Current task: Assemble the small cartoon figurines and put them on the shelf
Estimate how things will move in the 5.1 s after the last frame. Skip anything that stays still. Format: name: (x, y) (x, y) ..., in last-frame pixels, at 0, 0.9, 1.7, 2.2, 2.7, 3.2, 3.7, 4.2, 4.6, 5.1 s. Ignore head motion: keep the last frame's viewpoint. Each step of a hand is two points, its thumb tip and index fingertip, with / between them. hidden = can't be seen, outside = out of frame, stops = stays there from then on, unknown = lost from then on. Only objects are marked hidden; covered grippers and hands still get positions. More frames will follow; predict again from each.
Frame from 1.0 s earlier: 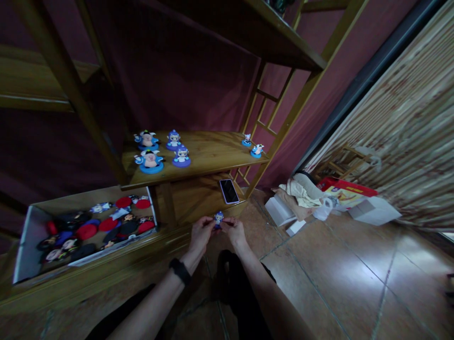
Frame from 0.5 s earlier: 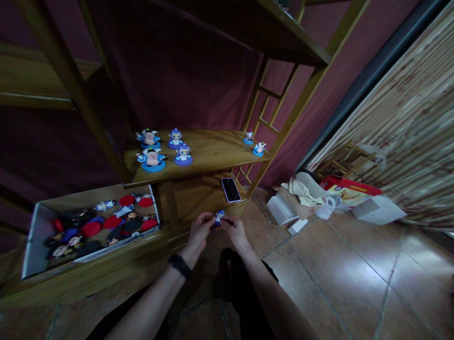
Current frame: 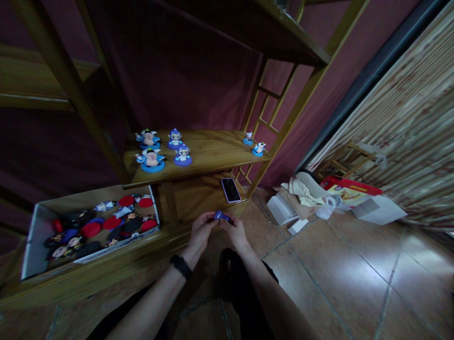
purple and white figurine on a purple base: (221, 216) (219, 216) (222, 215) (221, 216) (220, 218) (221, 235) (213, 239) (212, 242) stops
left hand: (221, 220)/(216, 214) (217, 213)/(215, 211) (222, 219)/(220, 215) (220, 218)/(218, 215) (216, 220)/(215, 217) (216, 238)/(214, 235) (211, 244)/(208, 240) (208, 246)/(205, 245) (210, 248)/(206, 247) (208, 244)/(204, 245)
right hand: (222, 219)/(221, 215) (226, 215)/(222, 214) (227, 216)/(228, 217) (227, 216)/(227, 219) (226, 219)/(227, 221) (226, 237)/(228, 238) (217, 241)/(222, 241) (215, 246)/(219, 245) (216, 249)/(220, 246) (216, 242)/(220, 243)

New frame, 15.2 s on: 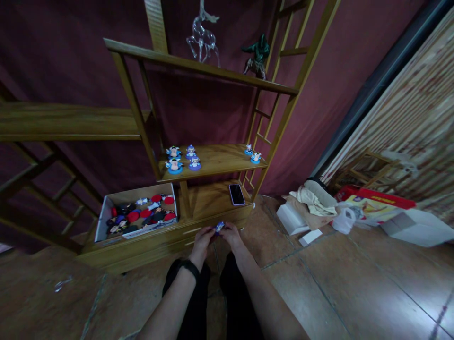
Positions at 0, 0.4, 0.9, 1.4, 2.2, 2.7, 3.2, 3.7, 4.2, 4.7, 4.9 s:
purple and white figurine on a purple base: (219, 227) (218, 227) (218, 227) (218, 225) (220, 225) (222, 225) (222, 224) (228, 217) (234, 173) (226, 155) (223, 149)
left hand: (217, 230)/(213, 228) (216, 229)/(213, 228) (217, 229)/(214, 228) (218, 231)/(214, 229) (218, 230)/(217, 225) (217, 227)/(218, 226) (216, 227)/(215, 226) (215, 226)/(214, 226) (229, 226)/(229, 225) (236, 218)/(236, 218) (234, 215)/(234, 216)
right hand: (217, 230)/(221, 229) (219, 228)/(221, 227) (221, 227)/(223, 227) (219, 228)/(222, 226) (219, 227)/(219, 225) (222, 225)/(223, 224) (221, 225)/(224, 225) (227, 217)/(228, 218) (233, 175)/(235, 170) (224, 157)/(225, 152) (222, 150)/(223, 147)

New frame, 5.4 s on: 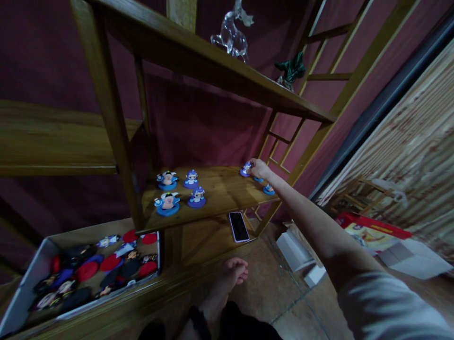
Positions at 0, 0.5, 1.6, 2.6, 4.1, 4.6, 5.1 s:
left hand: (247, 267)/(247, 265) (248, 265)/(247, 265) (249, 263)/(249, 264) (152, 259)/(152, 263) (55, 279)/(41, 278) (53, 279)/(39, 276) (39, 284)/(21, 282)
right hand: (247, 173)/(246, 167) (247, 176)/(244, 172) (249, 177)/(244, 174) (166, 298)/(152, 304) (132, 257)/(133, 250) (133, 249)/(127, 250) (117, 267)/(118, 262)

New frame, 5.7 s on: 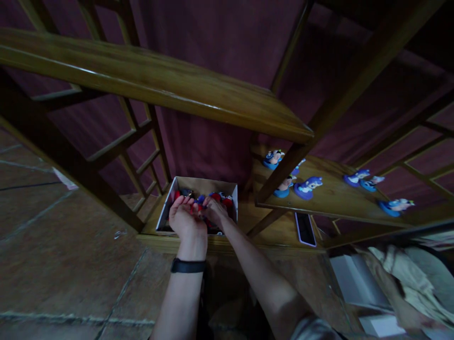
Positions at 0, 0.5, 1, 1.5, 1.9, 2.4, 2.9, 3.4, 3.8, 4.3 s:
small white and purple cartoon figure: hidden hidden (329, 285) (361, 297) (369, 288) (363, 282) (353, 280) (344, 278) (349, 279) (347, 283)
round purple figurine base: hidden hidden (306, 267) (331, 274) (349, 288) (346, 288) (341, 284) (335, 283) (337, 278) (337, 284)
left hand: (189, 205)/(182, 198) (203, 205)/(199, 199) (283, 251)/(284, 256) (307, 260)/(311, 261) (324, 273)/(321, 273) (321, 272)/(325, 273) (319, 268)/(319, 268) (316, 267)/(314, 269) (319, 268)/(318, 274) (318, 269)/(315, 269)

